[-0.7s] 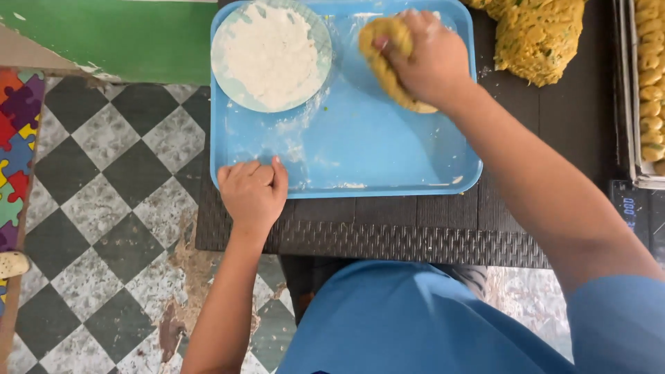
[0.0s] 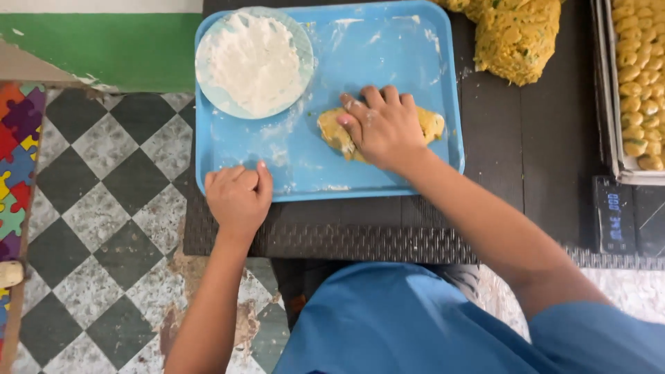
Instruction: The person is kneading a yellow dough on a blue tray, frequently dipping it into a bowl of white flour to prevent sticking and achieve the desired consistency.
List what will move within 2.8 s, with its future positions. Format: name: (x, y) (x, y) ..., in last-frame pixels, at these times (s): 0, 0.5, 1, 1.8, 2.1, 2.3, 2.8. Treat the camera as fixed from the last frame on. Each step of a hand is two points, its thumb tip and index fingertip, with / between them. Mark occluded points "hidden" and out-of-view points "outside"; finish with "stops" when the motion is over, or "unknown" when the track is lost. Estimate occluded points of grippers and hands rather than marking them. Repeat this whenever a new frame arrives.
small piece of yellow herb dough: (378, 130) (377, 128) (347, 130) (370, 114) stops
right hand: (343, 117)/(346, 102) (423, 143)/(413, 96) (315, 131)/(341, 110) (397, 94)/(390, 80) (343, 81)/(334, 77) (430, 139)/(428, 135) (438, 168)/(444, 168)

